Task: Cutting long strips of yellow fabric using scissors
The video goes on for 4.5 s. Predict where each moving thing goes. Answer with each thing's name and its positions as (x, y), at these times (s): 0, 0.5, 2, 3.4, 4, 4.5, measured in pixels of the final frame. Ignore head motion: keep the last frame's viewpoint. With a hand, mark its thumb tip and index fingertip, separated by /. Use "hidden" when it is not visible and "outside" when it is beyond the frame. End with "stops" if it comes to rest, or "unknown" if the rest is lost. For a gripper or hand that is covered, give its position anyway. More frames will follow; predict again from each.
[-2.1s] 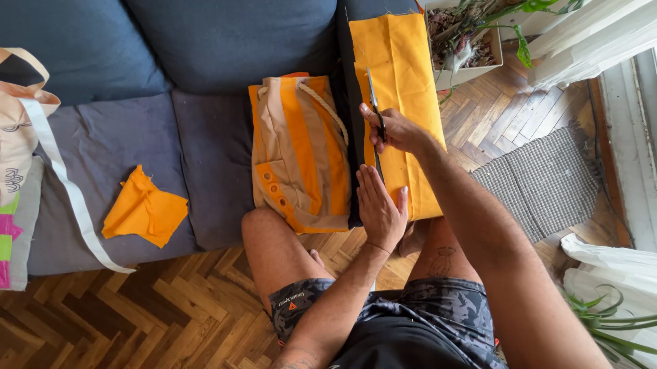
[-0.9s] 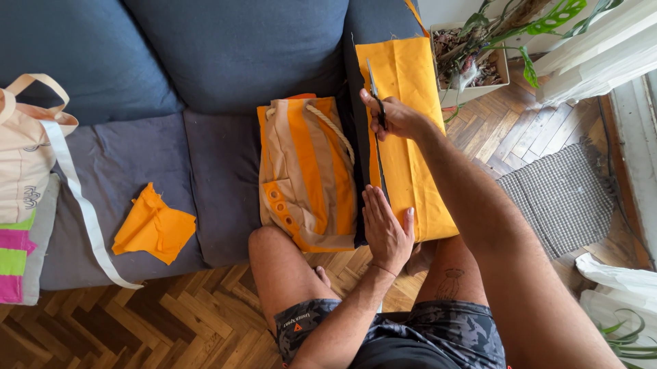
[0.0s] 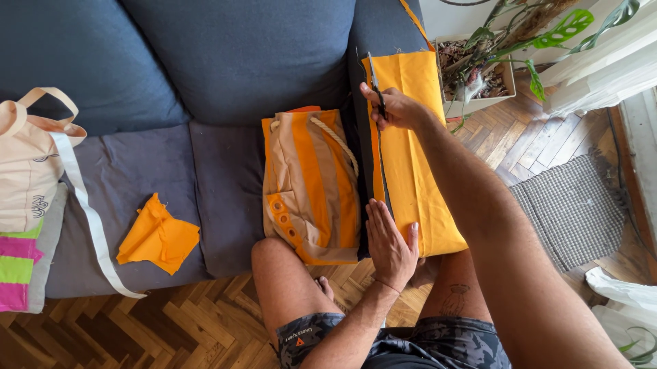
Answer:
black-handled scissors: (377, 88) (399, 72) (445, 230) (446, 202) (476, 269) (453, 278)
long yellow fabric strip: (375, 156) (375, 156) hidden hidden (390, 155) (401, 194)
right hand: (360, 88)/(373, 104) (390, 76)/(386, 98) (417, 248)/(425, 241) (418, 211)/(420, 210) (450, 276)/(449, 268) (437, 293)/(428, 280)

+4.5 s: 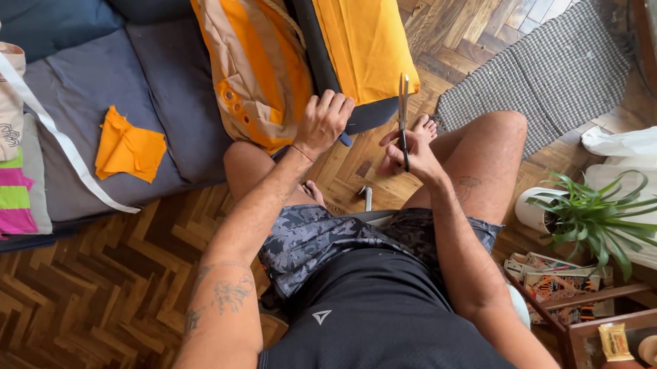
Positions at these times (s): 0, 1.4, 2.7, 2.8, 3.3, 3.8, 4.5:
black-handled scissors: (402, 128) (375, 143) (371, 135) (371, 134) (369, 137) (370, 130) (370, 124)
long yellow fabric strip: (335, 43) (340, 63) (342, 55) (341, 53) stops
left hand: (352, 101)/(345, 105) (348, 87)/(336, 108) (354, 109)/(354, 109) stops
right hand: (385, 144)/(381, 139) (365, 165)/(373, 171) (359, 155)/(366, 165) (359, 154)/(367, 165) (356, 155)/(368, 168) (358, 143)/(368, 160) (359, 138)/(374, 157)

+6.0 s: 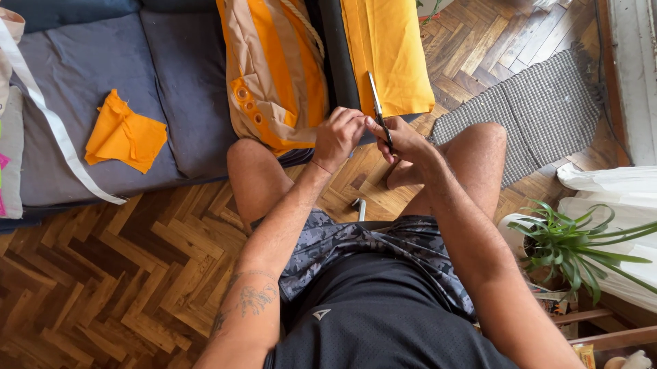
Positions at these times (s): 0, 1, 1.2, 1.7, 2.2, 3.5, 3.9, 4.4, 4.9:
black-handled scissors: (380, 114) (378, 110) (378, 107) (381, 111) (378, 107) (371, 83) (370, 74) (365, 60) (363, 48)
long yellow fabric strip: (356, 53) (202, 57) stops
left hand: (366, 120)/(365, 123) (365, 124)/(366, 107) (367, 124)/(370, 113) (381, 138)/(376, 121) (385, 136)/(382, 119) (385, 142)/(382, 120) (385, 143)/(386, 115) (383, 143)/(387, 111) (384, 142)/(387, 108)
right hand: (366, 122)/(380, 142) (364, 117)/(377, 139) (363, 118)/(376, 140) (369, 120)/(378, 135) (363, 116)/(375, 135) (356, 88)/(367, 112) (353, 77)/(367, 102) (349, 63)/(364, 90) (346, 52)/(362, 79)

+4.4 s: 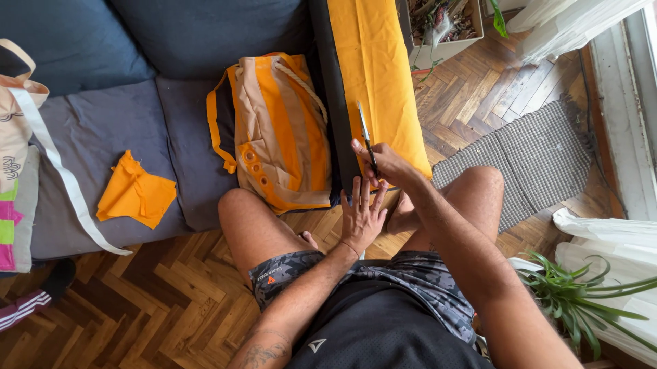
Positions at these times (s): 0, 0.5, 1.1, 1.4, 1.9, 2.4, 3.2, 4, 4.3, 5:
black-handled scissors: (366, 139) (365, 128) (361, 117) (359, 111) (356, 96) (354, 83) (349, 66) (344, 39) (343, 29) (340, 8)
right hand: (352, 144)/(366, 165) (349, 133)/(364, 153) (345, 120)/(359, 141) (343, 113)/(357, 133) (342, 99)/(356, 121) (338, 85)/(352, 108) (333, 67)/(349, 89) (328, 40)/(348, 66) (326, 30)/(347, 57) (324, 6)/(344, 36)

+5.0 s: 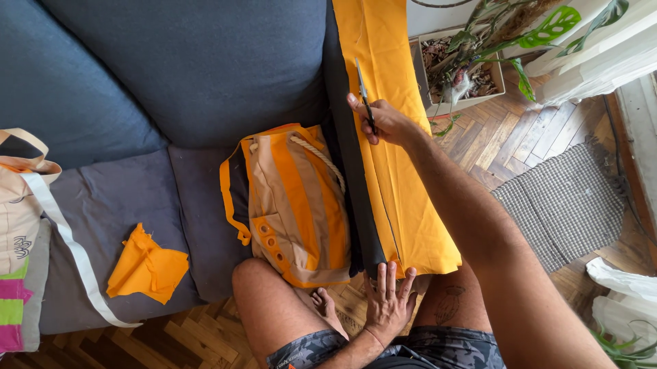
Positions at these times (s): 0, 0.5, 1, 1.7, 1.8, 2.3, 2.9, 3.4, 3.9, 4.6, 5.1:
black-handled scissors: (364, 97) (362, 96) (363, 97) (365, 80) (363, 80) (364, 73) (367, 58) (361, 47) (360, 38) (354, 19) (351, 5)
left hand: (419, 292)/(412, 271) (404, 290)/(394, 279) (348, 89)/(348, 59) (351, 92)/(350, 62) (353, 90)/(350, 64) (352, 89)/(351, 66) (367, 87)/(353, 64) stops
right hand: (348, 97)/(369, 123) (348, 92)/(362, 120) (347, 97)/(362, 121) (348, 77)/(360, 103) (347, 79)/(362, 103) (351, 81)/(361, 95) (350, 62)/(358, 80) (343, 45)/(358, 69) (342, 39)/(356, 59) (336, 17)/(351, 39) (331, 2)/(351, 23)

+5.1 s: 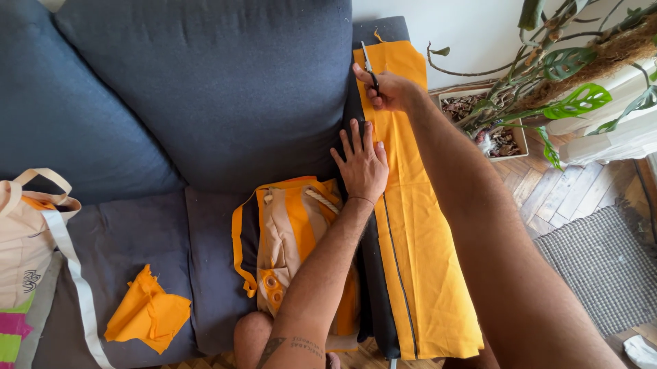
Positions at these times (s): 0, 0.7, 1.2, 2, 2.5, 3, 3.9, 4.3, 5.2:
black-handled scissors: (370, 70) (530, 300) outside outside outside outside outside (438, 368) outside
long yellow fabric strip: (382, 215) (382, 215) (382, 215) (398, 244) (399, 250) (396, 241) stops
left hand: (379, 145)/(368, 123) (366, 193)/(354, 179) (410, 350)/(410, 349) (439, 364)/(437, 365) outside/(432, 367) (435, 360)/(427, 357) (429, 341)/(421, 344) (427, 339)/(421, 341) (424, 348)/(422, 352)
right hand: (351, 67)/(369, 86) (488, 328)/(496, 312) outside outside outside outside outside outside outside

